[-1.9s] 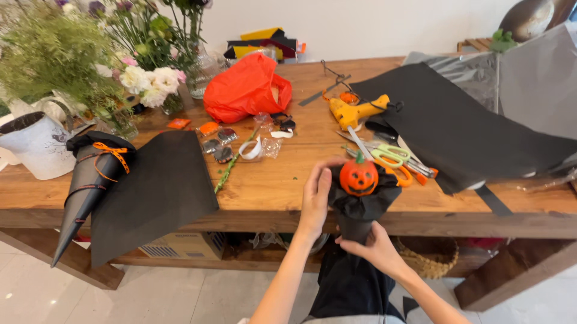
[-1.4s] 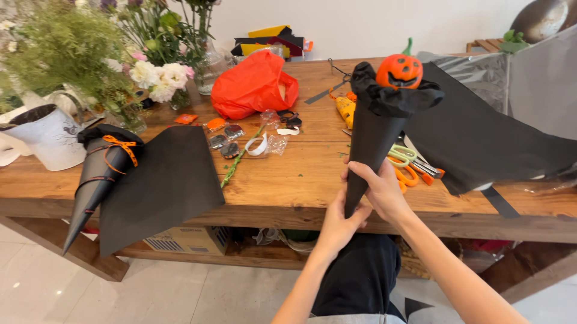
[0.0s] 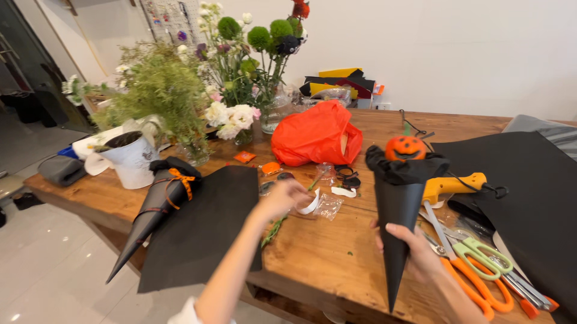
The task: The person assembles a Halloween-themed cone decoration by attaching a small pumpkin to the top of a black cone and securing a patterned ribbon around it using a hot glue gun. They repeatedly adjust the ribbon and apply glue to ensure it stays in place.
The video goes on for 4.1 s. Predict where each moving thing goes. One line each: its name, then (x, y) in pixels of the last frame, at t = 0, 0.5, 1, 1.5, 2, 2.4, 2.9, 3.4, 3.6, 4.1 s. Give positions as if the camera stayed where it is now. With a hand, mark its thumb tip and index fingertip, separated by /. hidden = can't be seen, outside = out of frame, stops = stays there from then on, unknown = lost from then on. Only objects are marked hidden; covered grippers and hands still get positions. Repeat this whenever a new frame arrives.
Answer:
black paper cone with pumpkin top: (399, 202) (396, 198) (409, 212) (423, 249) (402, 253) (383, 258) (399, 235) outside (571, 320) outside
orange ribbon roll in clear packet: (270, 167) (274, 164) (308, 164) (403, 276) (401, 287) (324, 251) (293, 251) (362, 229) (388, 233) (468, 278)
left hand: (310, 198)/(307, 195) (276, 170)/(270, 162) (324, 162)/(315, 156) (402, 275)/(398, 263) (403, 285)/(399, 276) (330, 249)/(320, 240) (295, 247)/(287, 241) (362, 232)/(358, 223) (387, 238)/(386, 227) (463, 277)/(456, 267)
right hand: (388, 226)/(372, 226) (392, 226)/(374, 234) (396, 239)/(383, 236) (397, 285)/(391, 264) (380, 291)/(381, 276) (356, 271)/(380, 248) (398, 256)/(395, 241) (499, 308)/(545, 309) (487, 322)/(534, 314) outside

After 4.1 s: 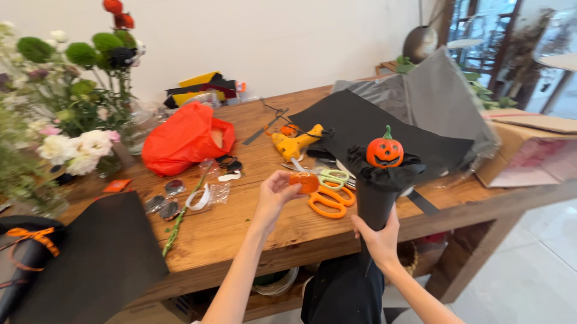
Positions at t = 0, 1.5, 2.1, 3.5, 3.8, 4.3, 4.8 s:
black paper cone with pumpkin top: (379, 193) (260, 200) (261, 194) stops
orange ribbon roll in clear packet: (304, 184) (229, 230) (264, 242) (279, 236) (262, 243) (258, 233) (259, 225)
left hand: (301, 185)/(297, 181) (226, 232)/(213, 228) (249, 233)/(254, 227) (268, 228)/(266, 227) (249, 236)/(246, 237) (246, 236)/(245, 232) (251, 236)/(250, 232)
right hand: (353, 215)/(368, 202) (257, 220)/(275, 193) (263, 237)/(257, 241) (278, 230)/(270, 233) (259, 236)/(256, 240) (263, 234)/(255, 224) (267, 227)/(258, 222)

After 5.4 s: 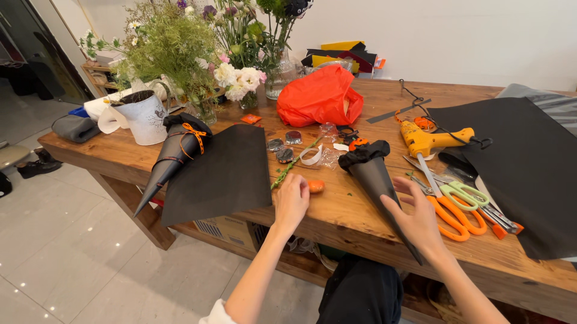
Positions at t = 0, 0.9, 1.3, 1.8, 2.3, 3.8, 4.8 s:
orange ribbon roll in clear packet: (315, 186) (314, 173) stops
black ribbon roll with orange dots: (284, 155) (339, 154) (369, 154) (393, 180) (390, 187) (343, 198) (285, 200)
clear plastic wrapper: hidden hidden (370, 170) (391, 189) (389, 194) (343, 211) (308, 224)
left hand: (306, 188)/(305, 188) (306, 144)/(288, 126) (365, 160)/(357, 157) (376, 180)/(380, 179) (371, 199)/(380, 187) (332, 187)/(333, 189) (285, 207)/(287, 210)
right hand: (381, 199)/(394, 179) (395, 194)/(403, 176) (418, 185)/(409, 186) (396, 198)/(385, 190) (399, 199)/(389, 204) (352, 211)/(352, 216) (313, 219)/(322, 225)

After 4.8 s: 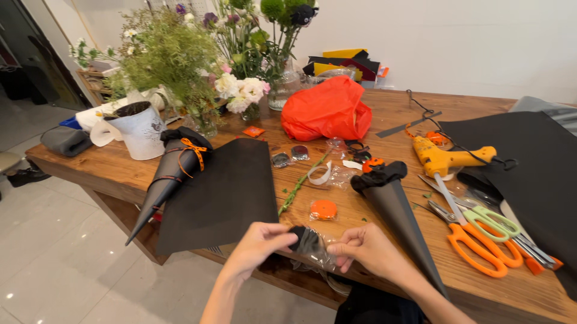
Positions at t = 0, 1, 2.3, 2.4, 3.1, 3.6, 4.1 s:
black ribbon roll with orange dots: (303, 239) (315, 219) (351, 197) (382, 206) (447, 196) (451, 221) (361, 231)
clear plastic wrapper: (320, 252) (284, 174) stops
left hand: (297, 238)/(300, 241) (318, 213)/(320, 211) (357, 191)/(366, 187) (392, 199)/(407, 195) (388, 229)/(396, 234) (326, 219)/(327, 225) (270, 172)/(267, 174)
right hand: (328, 249)/(337, 257) (367, 198)/(363, 208) (445, 268)/(419, 251) (425, 227)/(402, 207) (441, 199)/(432, 204) (442, 219)/(440, 230) (350, 231)/(349, 224)

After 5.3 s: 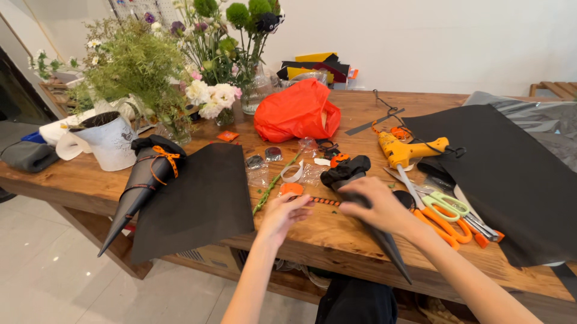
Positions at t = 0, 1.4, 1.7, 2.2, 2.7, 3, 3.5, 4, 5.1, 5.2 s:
black paper cone with pumpkin top: (357, 191) (401, 192) (467, 218) (461, 228) (429, 240) (425, 253) (410, 280) (397, 285) (391, 294) (394, 299)
black ribbon roll with orange dots: (323, 201) (386, 176) (465, 200) (463, 222) (442, 230) (438, 239) (427, 261) (412, 269) (403, 280) (406, 289)
left hand: (310, 197)/(307, 199) (384, 171)/(376, 170) (475, 193)/(465, 195) (463, 218)/(435, 199) (433, 224)/(402, 199) (432, 239)/(394, 208) (423, 260)/(390, 233) (404, 269)/(377, 241) (392, 273)/(380, 274) (391, 277)/(384, 284)
right hand: (339, 209)/(338, 191) (406, 172)/(434, 167) (493, 220)/(466, 208) (480, 233)/(457, 217) (448, 239)/(459, 259) (460, 241)/(459, 240) (437, 267)/(444, 256) (427, 269)/(428, 267) (418, 279)/(419, 272) (421, 293)/(417, 289)

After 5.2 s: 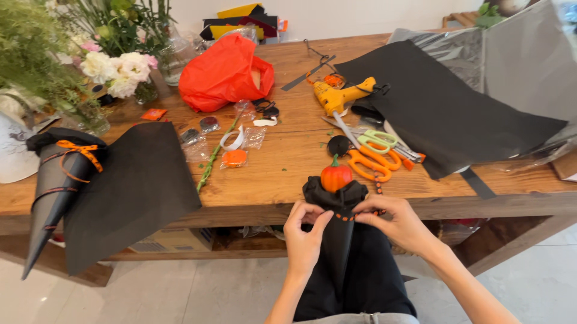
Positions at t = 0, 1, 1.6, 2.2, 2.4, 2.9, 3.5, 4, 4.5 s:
black paper cone with pumpkin top: (337, 229) (359, 223) (388, 196) stops
black ribbon roll with orange dots: (343, 218) (388, 108) (401, 93) (406, 91) (399, 91) (386, 77) (346, 124) (341, 129) (340, 126)
yellow hot glue gun: (336, 97) (336, 97) (336, 97) (336, 92) (334, 87) (258, 53) (195, 18) (276, 93) (289, 99)
left hand: (330, 211)/(324, 219) (328, 194)/(322, 220) (364, 90)/(362, 103) (352, 76)/(362, 84) (349, 70)/(356, 82) (283, 70)/(269, 75) (248, 41)/(246, 17) (271, 106)/(273, 109) (282, 116)/(284, 110)
right hand: (357, 218)/(353, 215) (402, 116)/(399, 116) (405, 107)/(405, 106) (410, 105)/(409, 107) (405, 105)/(403, 107) (392, 92)/(391, 94) (353, 87)/(348, 86) (352, 99)/(350, 102) (347, 101)/(346, 107)

